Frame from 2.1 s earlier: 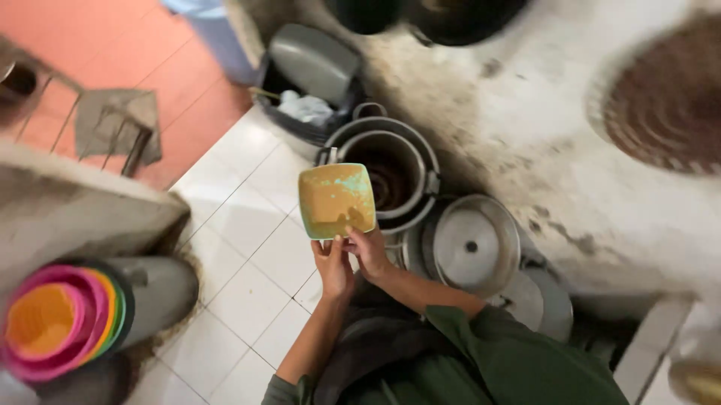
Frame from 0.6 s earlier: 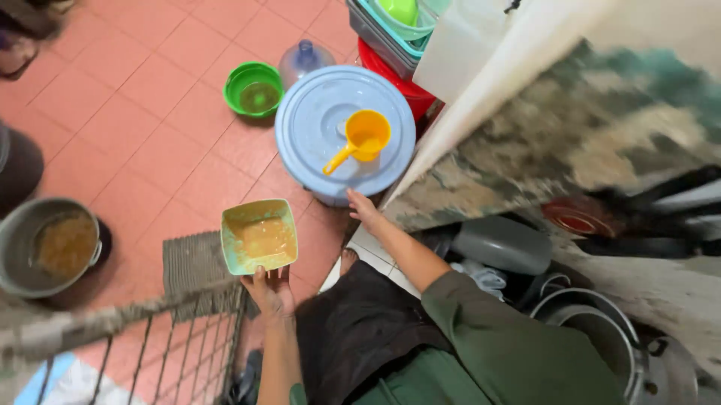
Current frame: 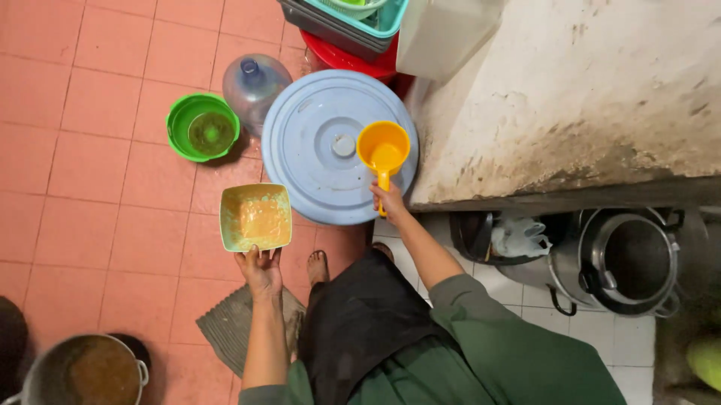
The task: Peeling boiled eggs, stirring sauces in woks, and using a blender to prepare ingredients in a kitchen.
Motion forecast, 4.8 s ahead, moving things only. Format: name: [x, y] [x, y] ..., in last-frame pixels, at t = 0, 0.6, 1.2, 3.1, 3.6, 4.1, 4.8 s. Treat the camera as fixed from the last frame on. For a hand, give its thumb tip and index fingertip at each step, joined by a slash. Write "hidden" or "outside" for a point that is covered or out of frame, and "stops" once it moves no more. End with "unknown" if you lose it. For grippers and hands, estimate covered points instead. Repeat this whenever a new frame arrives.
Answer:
mint green square bowl: [256, 217] [225, 164] [225, 155] hidden hidden [237, 157] [317, 124]
orange water dipper: [383, 150] [352, 71] [363, 68] [342, 151] [348, 145] [417, 133] [388, 125]
large light blue bucket lid: [340, 146] [340, 146] [343, 157] hidden hidden [341, 177] [349, 157]
left hand: [257, 245]/[238, 234] [236, 182]/[238, 173] [234, 173]/[237, 165] unknown
right hand: [372, 185]/[373, 181] [375, 112]/[372, 103] [387, 104]/[382, 84] [341, 170]/[343, 171] [352, 170]/[356, 172] [413, 168]/[416, 172] [392, 164]/[397, 168]

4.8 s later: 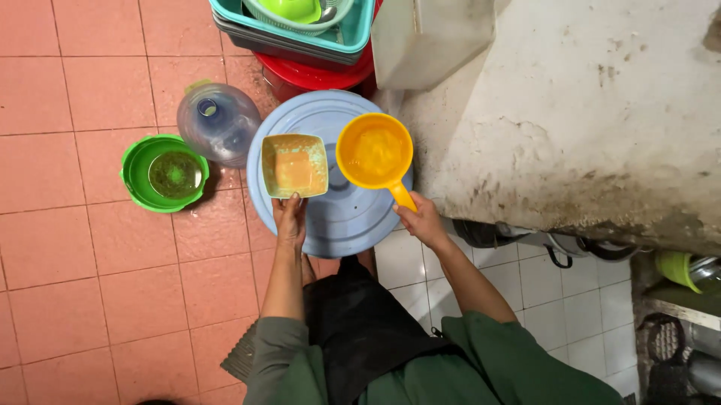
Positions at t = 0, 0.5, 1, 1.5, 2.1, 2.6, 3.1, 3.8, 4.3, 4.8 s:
mint green square bowl: [294, 166] [317, 159] [316, 160] [307, 180] [474, 264] [679, 317] outside outside outside outside
orange water dipper: [375, 152] [378, 150] [375, 145] [380, 151] [361, 165] [361, 165] hidden hidden hidden hidden
left hand: [294, 192]/[282, 180] [317, 188]/[300, 173] [313, 189]/[297, 174] [298, 210]/[283, 190] [434, 269]/[432, 244] [624, 300]/[617, 287] outside outside outside outside
right hand: [395, 205]/[401, 207] [397, 208]/[405, 209] [393, 205]/[405, 205] [381, 205]/[387, 207] [448, 246]/[452, 235] [611, 347]/[605, 340] [580, 366]/[573, 369] [696, 344]/[687, 345] outside outside

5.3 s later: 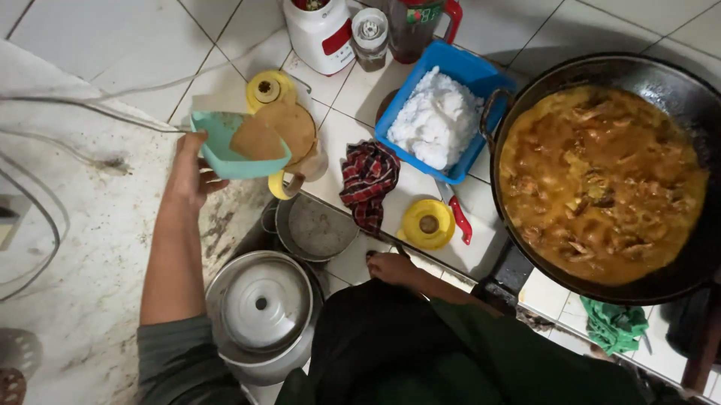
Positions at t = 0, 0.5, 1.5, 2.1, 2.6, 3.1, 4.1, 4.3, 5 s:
mint green square bowl: [239, 145] [254, 139] [244, 120] [315, 249] [408, 221] stops
yellow blender lid: [428, 224] [428, 224] [430, 222] [428, 218] [342, 139] [289, 134] [288, 139] [299, 139] [326, 121]
clear blender jar with yellow handle: [291, 143] [291, 143] [291, 143] [291, 143] [291, 143] [297, 158] [294, 159] [306, 161] [329, 148]
red plaid cloth: [368, 183] [368, 183] [368, 183] [368, 183] [368, 183] [368, 183] [352, 156] [359, 161] [352, 166]
left hand: [203, 134]/[198, 131] [227, 112]/[220, 112] [246, 153]/[209, 106] [288, 271]/[286, 247] [388, 236]/[376, 219] [272, 158]/[251, 140] [284, 190]/[273, 180] [302, 193]/[294, 183] [286, 335]/[277, 325]
right hand: [372, 271]/[370, 269] [373, 269]/[371, 265] [403, 240]/[416, 226] [418, 240]/[420, 237] [352, 171]/[354, 158] [313, 114]/[314, 97] [352, 166]/[346, 158] [348, 176]/[336, 160] [333, 167]/[335, 163]

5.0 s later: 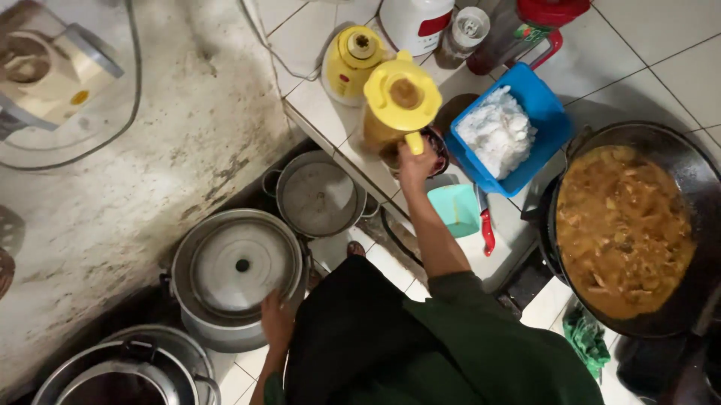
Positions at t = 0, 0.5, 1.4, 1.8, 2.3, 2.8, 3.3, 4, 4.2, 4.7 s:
yellow blender lid: [403, 93] outside outside outside outside outside outside outside outside outside
clear blender jar with yellow handle: [390, 121] [402, 26] [371, 8] [373, 3] outside [369, 10] [369, 13] [368, 22] [366, 26] [377, 16]
left hand: [288, 298]/[279, 286] [276, 297]/[269, 294] [286, 288]/[281, 288] [281, 284]/[275, 282] [289, 274]/[284, 272] [339, 126]/[323, 107] [367, 84]/[326, 61] [371, 78]/[327, 55] [368, 90]/[325, 62] [313, 224]/[286, 205]
right hand: [403, 140]/[406, 137] [440, 48]/[439, 45] [402, 17]/[402, 17] [402, 19]/[403, 18] [383, 27]/[396, 21] [392, 49]/[404, 20] [404, 37]/[396, 21] [402, 35]/[389, 29] [390, 55]/[394, 40] [346, 90]/[382, 61]

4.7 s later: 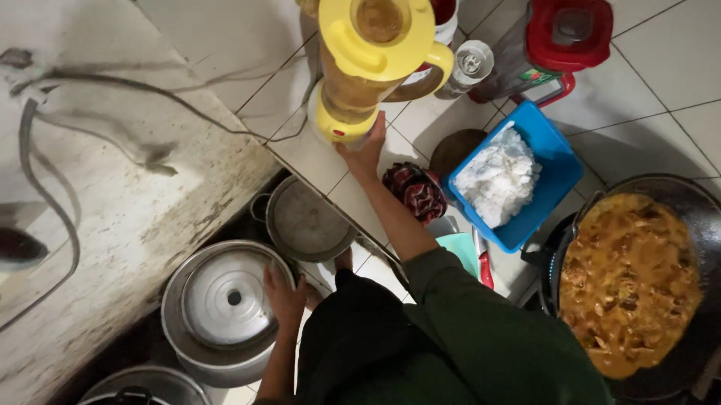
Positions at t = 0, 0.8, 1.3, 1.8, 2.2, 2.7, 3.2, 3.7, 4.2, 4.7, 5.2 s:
red plaid cloth: [415, 191] [412, 195] [281, 279] [351, 209] [313, 190] [410, 159] [319, 191] [367, 170] [372, 232] [297, 155] [305, 145]
left hand: [304, 277]/[273, 261] [301, 299]/[275, 278] [258, 296]/[279, 278] [336, 241]/[325, 225] [309, 296]/[300, 283] [292, 327]/[282, 322] [291, 335]/[282, 329] [284, 345]/[276, 341] [273, 344]/[266, 335] [277, 368]/[270, 361] [282, 354]/[275, 348]
right hand: [334, 142]/[373, 110] [391, 202]/[395, 178] [284, 307]/[264, 293] [369, 214]/[362, 199] [327, 209]/[316, 195] [397, 162]/[407, 139] [327, 205]/[316, 192] [367, 204]/[373, 175] [357, 252]/[358, 247] [305, 178]/[299, 170] [292, 161]/[301, 148]

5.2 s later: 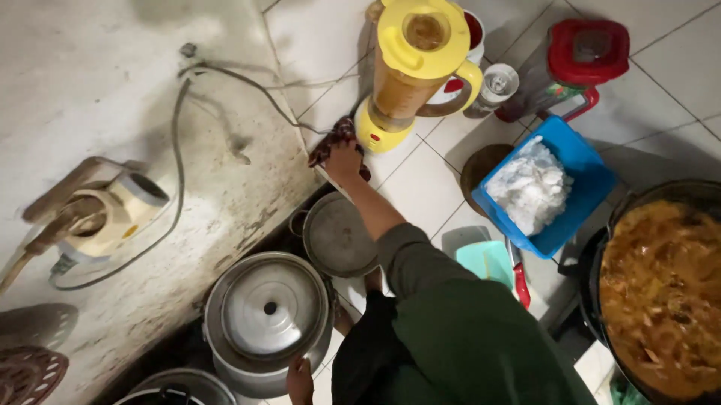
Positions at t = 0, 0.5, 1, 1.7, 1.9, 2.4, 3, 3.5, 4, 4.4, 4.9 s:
red plaid cloth: [339, 149] [441, 145] [338, 154] [360, 257] [335, 281] [393, 244] [408, 199] stops
left hand: [307, 354]/[300, 349] [307, 335]/[300, 327] [312, 325]/[305, 314] [304, 332]/[300, 320] [322, 298]/[323, 294] [369, 268]/[360, 245] [315, 326]/[307, 322] [313, 318]/[305, 310] [314, 325]/[307, 321] [314, 321]/[310, 315] [327, 201]/[313, 175]
right hand: [327, 164]/[335, 152] [426, 149]/[431, 133] [348, 190]/[336, 174] [364, 264]/[359, 257] [345, 286]/[335, 281] [386, 216]/[391, 213] [370, 135]/[400, 101] [362, 132]/[397, 104] stops

